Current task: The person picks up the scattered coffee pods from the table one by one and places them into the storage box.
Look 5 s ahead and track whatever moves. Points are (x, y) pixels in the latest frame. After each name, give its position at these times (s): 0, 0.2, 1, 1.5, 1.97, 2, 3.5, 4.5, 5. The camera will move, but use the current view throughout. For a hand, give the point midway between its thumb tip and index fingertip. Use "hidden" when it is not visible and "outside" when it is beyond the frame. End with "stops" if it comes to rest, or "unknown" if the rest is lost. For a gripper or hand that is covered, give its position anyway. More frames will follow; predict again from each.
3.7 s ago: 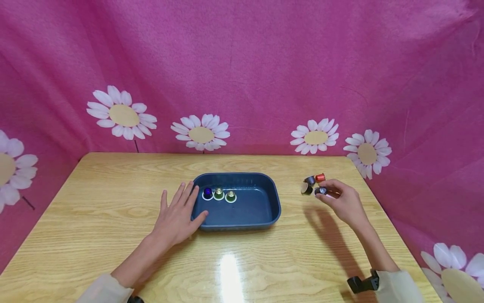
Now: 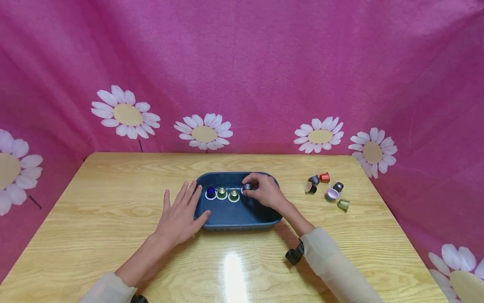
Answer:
right hand: (246, 187) (245, 187) (244, 191) (244, 192) (244, 192) (244, 192) (287, 174) (330, 181) (339, 191)

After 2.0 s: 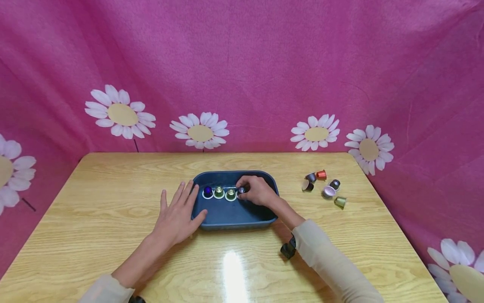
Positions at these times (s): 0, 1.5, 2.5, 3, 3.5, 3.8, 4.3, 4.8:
right hand: (241, 191) (284, 173) (327, 178) (336, 189) (337, 193) (337, 196) (336, 199) (337, 201)

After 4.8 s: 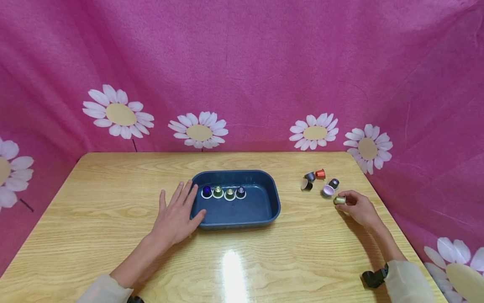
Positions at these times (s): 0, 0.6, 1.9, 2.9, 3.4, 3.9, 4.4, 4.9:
olive green coffee pod: (340, 200) (341, 199) (323, 186) (304, 183) (292, 181) (277, 181) (266, 181) (257, 184)
right hand: (335, 200) (336, 199) (318, 187) (301, 183) (289, 181) (275, 182) (264, 181) (256, 185)

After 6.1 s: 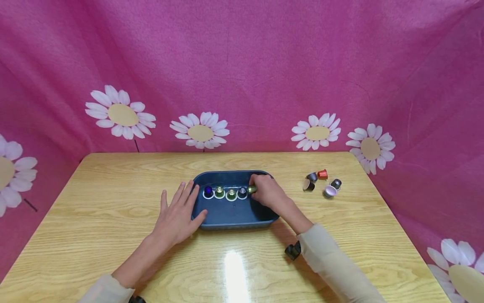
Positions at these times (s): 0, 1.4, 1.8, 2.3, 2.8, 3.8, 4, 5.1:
right hand: (254, 189) (254, 189) (256, 189) (263, 184) (278, 181) (309, 184) (316, 183) (330, 185)

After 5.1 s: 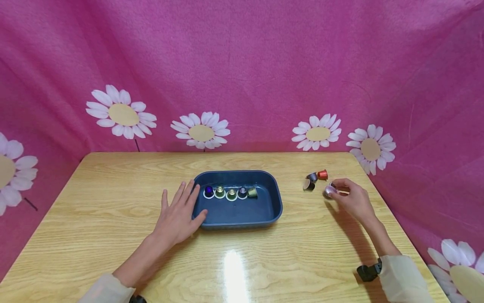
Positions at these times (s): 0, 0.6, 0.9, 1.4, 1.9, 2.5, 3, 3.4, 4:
dark coffee pod with shiny lilac lid: (329, 192) (330, 191) (330, 191) (330, 192) (330, 191) (324, 186) (315, 183) (307, 182) (284, 184)
right hand: (330, 186) (330, 188) (330, 188) (329, 189) (328, 189) (322, 184) (314, 182) (306, 182) (284, 183)

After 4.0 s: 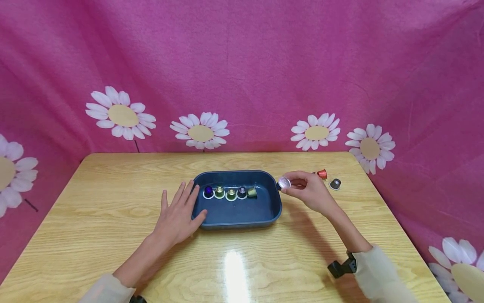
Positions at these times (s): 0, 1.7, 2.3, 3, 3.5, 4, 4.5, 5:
dark coffee pod with shiny lilac lid: (284, 183) (256, 196) (253, 198) stops
right hand: (283, 183) (259, 196) (256, 198) (255, 198) (255, 197) (259, 187) (281, 179) (306, 182)

